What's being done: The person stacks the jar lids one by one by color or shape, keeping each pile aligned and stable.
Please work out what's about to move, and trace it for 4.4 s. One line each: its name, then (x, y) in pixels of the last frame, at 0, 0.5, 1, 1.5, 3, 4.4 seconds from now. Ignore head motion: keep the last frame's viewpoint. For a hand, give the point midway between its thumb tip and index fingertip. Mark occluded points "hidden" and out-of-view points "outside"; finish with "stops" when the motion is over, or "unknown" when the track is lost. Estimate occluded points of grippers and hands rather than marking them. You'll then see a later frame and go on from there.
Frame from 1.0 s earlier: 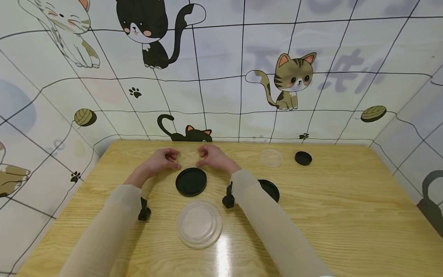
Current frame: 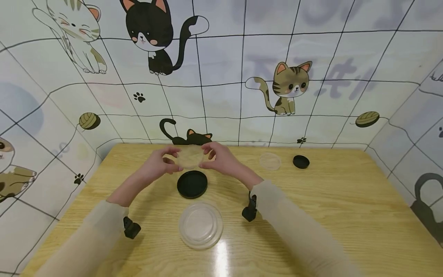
medium clear plastic lid: (190, 157) (192, 170) (193, 194) (195, 217) (197, 221) (197, 221)
left hand: (184, 160) (185, 174) (186, 198) (190, 215) (192, 222) (192, 223)
right hand: (202, 157) (205, 170) (207, 194) (209, 213) (208, 219) (208, 219)

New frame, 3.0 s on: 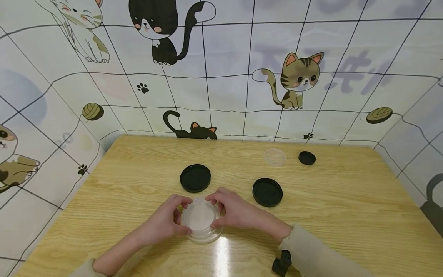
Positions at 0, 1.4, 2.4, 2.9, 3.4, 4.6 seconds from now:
left hand: (195, 217) (195, 218) (194, 206) (210, 209) (230, 197) (269, 150)
right hand: (211, 214) (211, 214) (220, 201) (242, 191) (264, 182) (289, 154)

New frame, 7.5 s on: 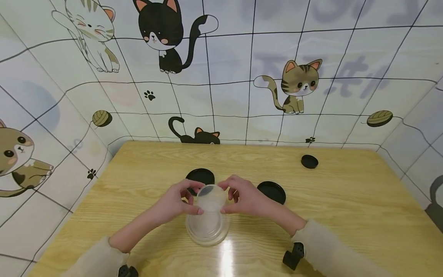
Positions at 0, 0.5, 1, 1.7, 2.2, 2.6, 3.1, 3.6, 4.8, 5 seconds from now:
small clear plastic lid: (211, 199) (203, 214) (203, 218) (206, 215) stops
large black lid: (200, 178) (200, 178) (200, 178) (200, 178) (200, 178) (199, 181) (199, 182) (205, 180) (259, 200) (267, 206)
left hand: (206, 199) (199, 211) (199, 217) (197, 212) (190, 178) (193, 180) (193, 183) (198, 180) (251, 200) (258, 205)
right hand: (221, 198) (212, 212) (212, 215) (213, 208) (215, 175) (213, 180) (212, 181) (218, 179) (275, 202) (281, 207)

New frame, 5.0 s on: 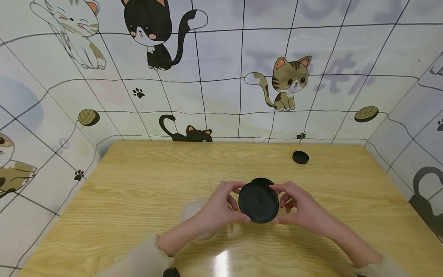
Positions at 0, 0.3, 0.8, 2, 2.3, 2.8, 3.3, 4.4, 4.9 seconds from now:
large black lid: (259, 202) (266, 209) (276, 223) (286, 233) stops
medium black lid: (264, 182) (264, 182) (264, 182) (264, 182) (264, 182) (266, 192) (264, 190) (270, 215) (272, 222)
left hand: (251, 202) (257, 210) (265, 223) (261, 215) (258, 192) (257, 190) (258, 190) (263, 216) (265, 223)
right hand: (273, 204) (280, 212) (287, 226) (290, 216) (287, 193) (277, 190) (274, 189) (283, 216) (283, 223)

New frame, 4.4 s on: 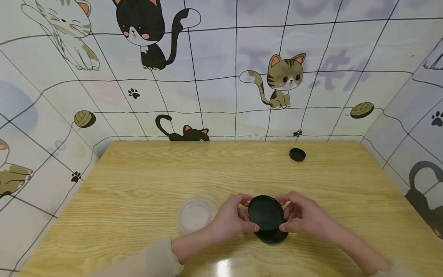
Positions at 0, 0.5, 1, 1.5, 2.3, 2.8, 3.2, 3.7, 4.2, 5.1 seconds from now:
medium black lid: (266, 212) (268, 220) stops
left hand: (259, 213) (262, 221) (263, 220) (263, 221) (262, 218) (265, 189) (278, 158) (291, 147) (296, 148) (297, 156)
right hand: (280, 213) (280, 220) (280, 220) (280, 220) (276, 221) (286, 198) (308, 165) (311, 154) (308, 153) (304, 156)

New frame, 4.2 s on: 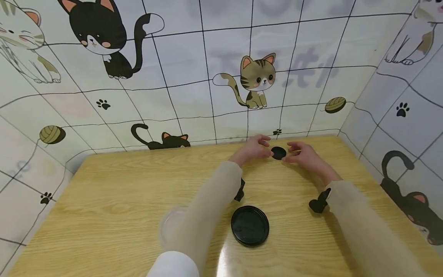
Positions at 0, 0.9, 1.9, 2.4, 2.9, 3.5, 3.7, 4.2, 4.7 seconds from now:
small black lid: (278, 153) (277, 154) (273, 154) (251, 172) (235, 201) (238, 222) stops
left hand: (275, 147) (277, 154) (273, 154) (250, 171) (236, 203) (239, 224) stops
right hand: (287, 151) (284, 154) (281, 155) (260, 172) (244, 202) (245, 223) stops

